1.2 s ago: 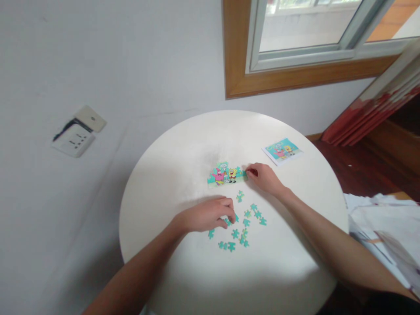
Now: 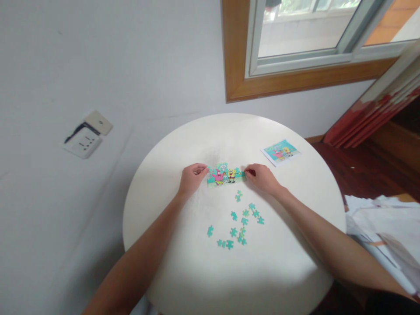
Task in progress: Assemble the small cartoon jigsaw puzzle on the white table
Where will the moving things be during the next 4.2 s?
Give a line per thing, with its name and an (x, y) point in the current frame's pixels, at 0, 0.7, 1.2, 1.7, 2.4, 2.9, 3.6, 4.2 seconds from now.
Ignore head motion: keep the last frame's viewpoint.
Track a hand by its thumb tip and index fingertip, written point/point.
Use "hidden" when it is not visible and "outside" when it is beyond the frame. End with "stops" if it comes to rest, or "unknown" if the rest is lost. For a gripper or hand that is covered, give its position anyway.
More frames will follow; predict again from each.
teal and green jigsaw piece: (243, 169) (243, 168) (243, 168) (243, 169) (245, 170) (241, 173) (242, 170) (234, 182)
left hand: (209, 169)/(208, 169) (211, 170)/(211, 170) (209, 171)/(210, 170) (204, 173)/(213, 171) (215, 188)/(214, 171) (211, 188)/(212, 174) (204, 174)/(206, 169) (205, 174)/(207, 171)
right hand: (248, 174)/(245, 175) (247, 173)/(245, 175) (248, 173)/(245, 175) (248, 173)/(245, 175) (250, 174)/(246, 180) (247, 176)/(241, 179) (249, 175)/(244, 177) (240, 201)/(236, 199)

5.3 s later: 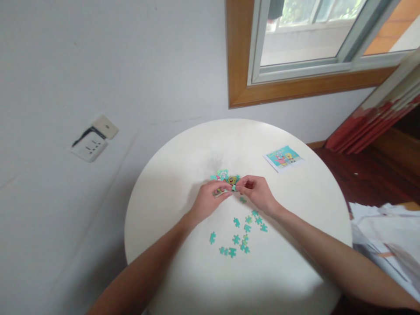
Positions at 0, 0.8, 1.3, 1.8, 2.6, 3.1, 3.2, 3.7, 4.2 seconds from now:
teal and green jigsaw piece: (249, 220) (249, 220) (249, 220) (249, 220) (249, 220) (241, 221) (240, 216) (233, 192) (232, 194)
right hand: (235, 188)/(238, 188) (244, 201)/(245, 201) (252, 205)/(246, 209) (250, 217)/(246, 221) (251, 213)/(244, 216) (249, 219)/(242, 223) (245, 215)/(241, 220) (234, 191)/(235, 193) (234, 191)/(235, 196)

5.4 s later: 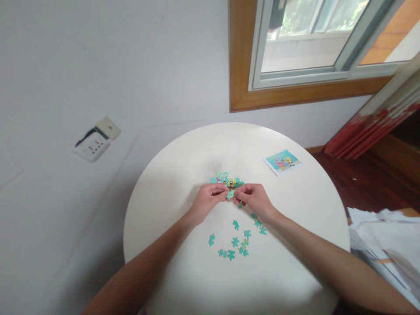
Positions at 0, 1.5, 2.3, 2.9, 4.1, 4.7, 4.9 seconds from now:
teal and green jigsaw piece: (229, 194) (227, 190) (227, 189) (223, 186) (227, 192) stops
teal and green jigsaw piece: (232, 194) (231, 191) (230, 192) (226, 188) (231, 193) stops
teal patterned jigsaw piece: (240, 205) (240, 205) (240, 205) (231, 192) (235, 199) stops
left hand: (230, 195)/(229, 191) (229, 192)/(225, 189) (229, 192)/(225, 188) (223, 188)/(220, 184) (228, 193)/(223, 188) stops
right hand: (234, 194)/(234, 197) (239, 191)/(238, 196) (242, 205)/(240, 207) (231, 205)/(228, 207) (230, 195)/(231, 193) stops

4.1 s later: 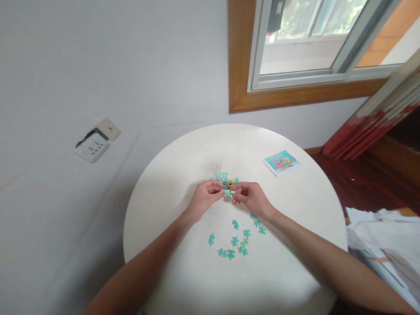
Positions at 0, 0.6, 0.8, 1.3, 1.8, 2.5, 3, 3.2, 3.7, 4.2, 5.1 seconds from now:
teal and green jigsaw piece: (226, 192) (227, 194) (227, 194) (219, 185) (211, 175) stops
teal and green jigsaw piece: (230, 193) (230, 195) (230, 194) (223, 186) (216, 176) stops
teal patterned jigsaw piece: (234, 199) (235, 198) (235, 198) (238, 184) stops
left hand: (228, 193)/(223, 188) (229, 194)/(224, 189) (229, 194)/(225, 189) (220, 185)/(215, 181) (212, 174)/(207, 171) (213, 174)/(210, 170) (210, 175)/(208, 171) (209, 175)/(208, 171) (209, 174)/(208, 173) (204, 173)/(209, 173) (201, 178)/(212, 172)
right hand: (230, 195)/(230, 193) (232, 195)/(231, 196) (232, 194)/(231, 196) (237, 182)/(236, 190) (241, 181)/(238, 188) stops

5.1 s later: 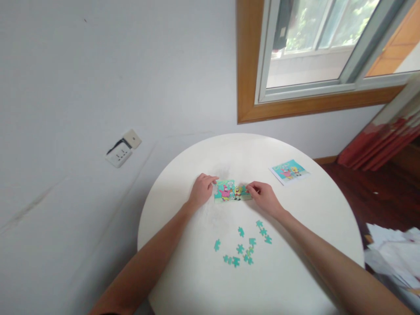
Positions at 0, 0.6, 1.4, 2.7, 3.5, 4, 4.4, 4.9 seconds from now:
partly assembled cartoon jigsaw puzzle: (232, 192) (232, 192) (232, 192) (232, 192) (232, 192) (232, 192) (232, 201) (240, 205)
teal patterned jigsaw piece: (245, 188) (245, 189) (245, 189) (244, 194) (244, 198) (244, 198) hidden hidden
teal and yellow-green jigsaw piece: (250, 250) (250, 250) (250, 250) (250, 250) (249, 250) (243, 231) (239, 215) (246, 190)
left hand: (209, 184)/(220, 179) (219, 186)/(224, 184) (221, 204)/(223, 184) (224, 209)/(229, 189) (223, 214)/(229, 195) (223, 214)/(229, 195) (225, 215)/(232, 196) (234, 218)/(240, 198)
right hand: (249, 187)/(246, 193) (249, 188)/(247, 193) (247, 197)/(244, 192) (248, 199)/(244, 196) (255, 247)/(253, 252) (255, 252)/(249, 255) (247, 228)/(245, 233) (249, 189)/(249, 191)

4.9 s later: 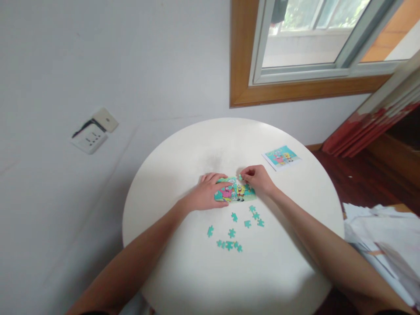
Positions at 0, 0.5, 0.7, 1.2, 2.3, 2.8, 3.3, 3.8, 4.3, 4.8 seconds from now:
teal jigsaw piece: (238, 247) (238, 247) (238, 247) (238, 247) (238, 247) (237, 225) (236, 206) (245, 174) (240, 179) (239, 179)
right hand: (242, 176)/(242, 178) (240, 177)/(237, 179) (239, 177)/(237, 179) (243, 173)/(241, 174) (239, 238)/(240, 239) (247, 247)/(238, 244) (241, 213)/(238, 217) (245, 177)/(243, 177) (241, 179)/(240, 182) (240, 180)/(239, 179)

